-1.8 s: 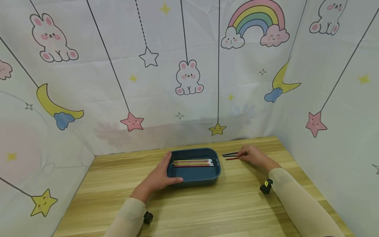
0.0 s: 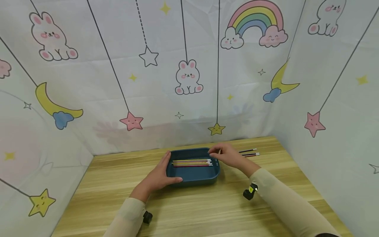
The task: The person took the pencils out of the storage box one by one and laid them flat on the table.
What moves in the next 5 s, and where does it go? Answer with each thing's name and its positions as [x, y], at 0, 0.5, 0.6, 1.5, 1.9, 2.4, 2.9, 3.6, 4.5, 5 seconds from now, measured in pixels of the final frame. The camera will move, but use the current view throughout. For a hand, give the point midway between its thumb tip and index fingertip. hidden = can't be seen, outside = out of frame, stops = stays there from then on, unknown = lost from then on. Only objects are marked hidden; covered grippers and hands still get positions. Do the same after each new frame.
right hand: [206, 154] [191, 161] [189, 162] [185, 165] [185, 167] [185, 168] [185, 169] [186, 169] [184, 164] [189, 161]

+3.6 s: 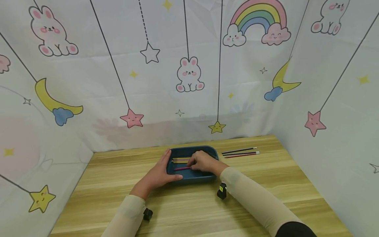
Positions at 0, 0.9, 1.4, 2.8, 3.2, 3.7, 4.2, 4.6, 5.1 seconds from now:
red pencil: [194, 167] [192, 163] [197, 161] [232, 153] [241, 153] [243, 155] stops
right hand: [186, 166] [184, 162] [190, 159] [225, 153] [232, 152] [235, 154] stops

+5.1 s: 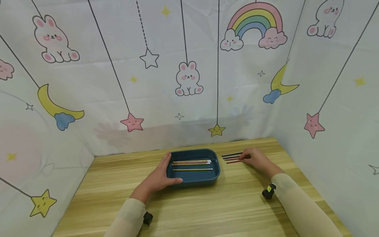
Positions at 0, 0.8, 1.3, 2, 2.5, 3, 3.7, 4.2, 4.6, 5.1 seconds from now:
right hand: [236, 159] [224, 152] [203, 157] [188, 163] [186, 167] stops

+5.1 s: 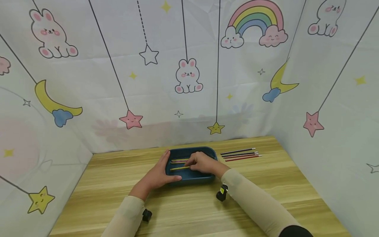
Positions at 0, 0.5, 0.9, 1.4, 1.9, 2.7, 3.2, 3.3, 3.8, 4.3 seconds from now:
yellow pencil: [190, 167] [192, 161] [198, 158] [212, 156] [226, 155] [240, 151] [244, 154] [244, 154] [245, 157] [245, 159]
right hand: [184, 166] [187, 160] [194, 158] [207, 156] [220, 155] [233, 150] [238, 153] [238, 154] [239, 156] [237, 159]

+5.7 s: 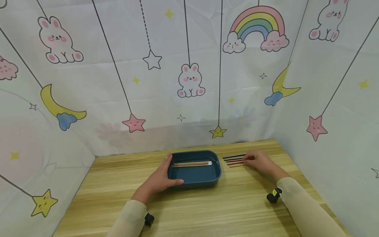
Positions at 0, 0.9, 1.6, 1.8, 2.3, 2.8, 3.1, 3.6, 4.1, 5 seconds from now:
right hand: [238, 160] [200, 158] [190, 163] [189, 164] [188, 166] [188, 168] [187, 168] [187, 169] [186, 169] [189, 163]

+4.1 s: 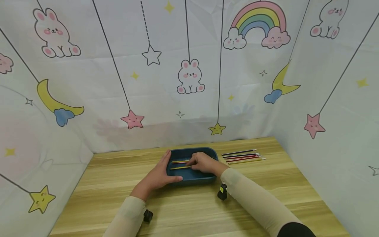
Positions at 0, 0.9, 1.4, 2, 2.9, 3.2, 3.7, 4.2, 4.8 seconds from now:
yellow pencil: [191, 167] [191, 161] [199, 158] [214, 156] [238, 154] [243, 154] [247, 157] [247, 162] [248, 163]
right hand: [185, 166] [187, 160] [196, 158] [212, 156] [234, 153] [239, 154] [242, 156] [243, 160] [242, 162]

